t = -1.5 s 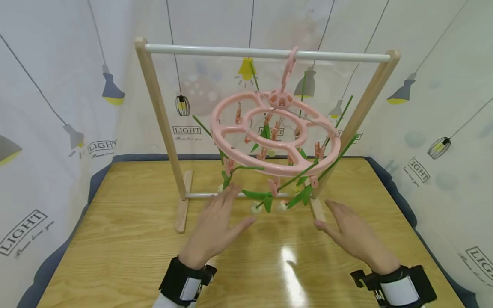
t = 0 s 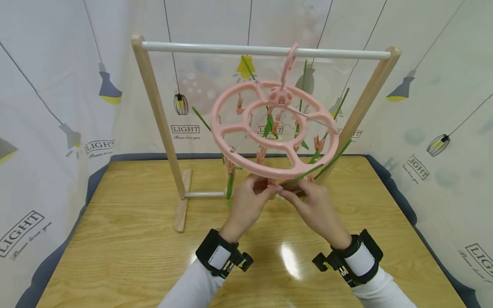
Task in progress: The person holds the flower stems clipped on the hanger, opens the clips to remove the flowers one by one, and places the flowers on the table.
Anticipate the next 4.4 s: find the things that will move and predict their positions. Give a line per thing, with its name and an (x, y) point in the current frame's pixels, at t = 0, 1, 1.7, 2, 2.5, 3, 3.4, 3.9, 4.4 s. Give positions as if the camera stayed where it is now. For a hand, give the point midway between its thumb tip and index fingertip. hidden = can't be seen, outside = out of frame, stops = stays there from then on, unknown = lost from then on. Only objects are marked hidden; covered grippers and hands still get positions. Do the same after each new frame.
cream artificial tulip: (287, 186) (293, 186) (294, 190) (293, 189) (300, 192) (312, 189) (329, 187) (351, 182) (360, 183)
right hand: (279, 189) (291, 186) (292, 188) (290, 188) (301, 184) (313, 178) (331, 173) (351, 165) (358, 164)

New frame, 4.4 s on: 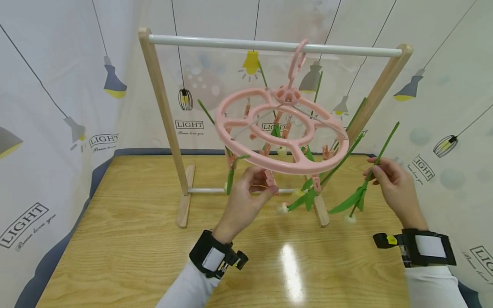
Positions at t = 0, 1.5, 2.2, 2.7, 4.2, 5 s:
cream artificial tulip: (366, 182) (370, 200) (371, 206) (365, 214) stops
left hand: (275, 179) (273, 180) (274, 180) (275, 181) (271, 180) (296, 184)
right hand: (363, 163) (362, 178) (364, 188) (358, 196) (345, 187) (322, 190)

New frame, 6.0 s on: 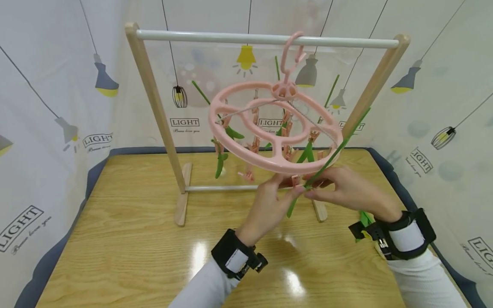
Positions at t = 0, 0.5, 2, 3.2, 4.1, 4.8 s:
pale pink artificial tulip: (310, 182) (307, 180) (305, 181) (302, 185) (341, 184) (382, 171)
left hand: (302, 177) (297, 175) (296, 178) (291, 180) (286, 180) (282, 178)
right hand: (302, 188) (298, 182) (299, 182) (299, 184) (338, 173) (379, 156)

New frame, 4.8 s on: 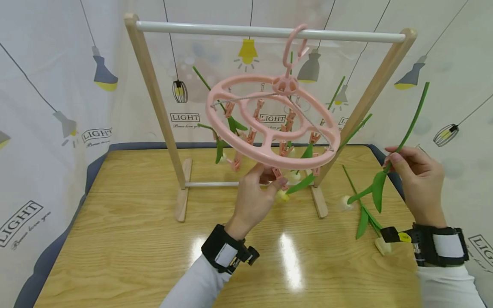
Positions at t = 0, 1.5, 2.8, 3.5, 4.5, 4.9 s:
pale pink artificial tulip: (387, 169) (369, 184) (352, 194) (347, 199) (348, 211) (348, 211)
right hand: (382, 153) (357, 167) (342, 182) (340, 188) (342, 182) (342, 173)

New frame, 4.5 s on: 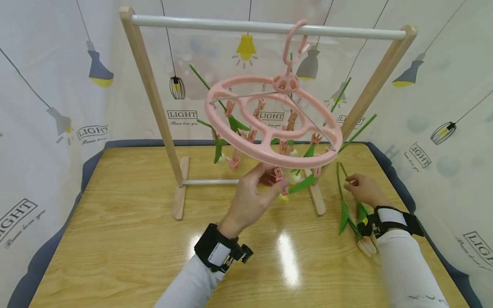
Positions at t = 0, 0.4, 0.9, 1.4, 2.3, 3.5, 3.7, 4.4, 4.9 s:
yellow artificial tulip: (326, 163) (326, 163) (326, 166) (321, 168) (313, 176) (292, 179) (294, 179) (298, 177) (294, 184)
left hand: (284, 173) (284, 173) (285, 172) (294, 181) (298, 167) (289, 176) (287, 178) stops
right hand: (340, 180) (340, 171) (318, 165) (309, 168) (295, 188) (297, 184) (297, 183) stops

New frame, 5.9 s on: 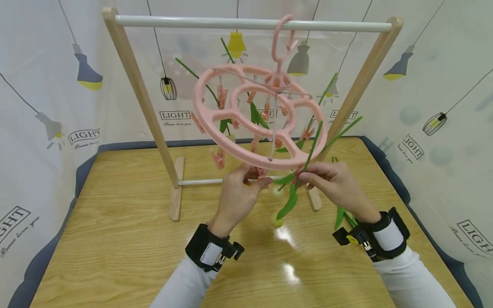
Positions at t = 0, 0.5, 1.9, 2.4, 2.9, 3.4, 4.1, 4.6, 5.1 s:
yellow artificial tulip: (299, 181) (315, 175) (390, 158) (388, 155) (386, 161) (382, 180) (372, 188) (368, 191) (362, 191)
right hand: (298, 176) (315, 164) (388, 134) (382, 134) (378, 143) (368, 162) (363, 170) (361, 175) (357, 180)

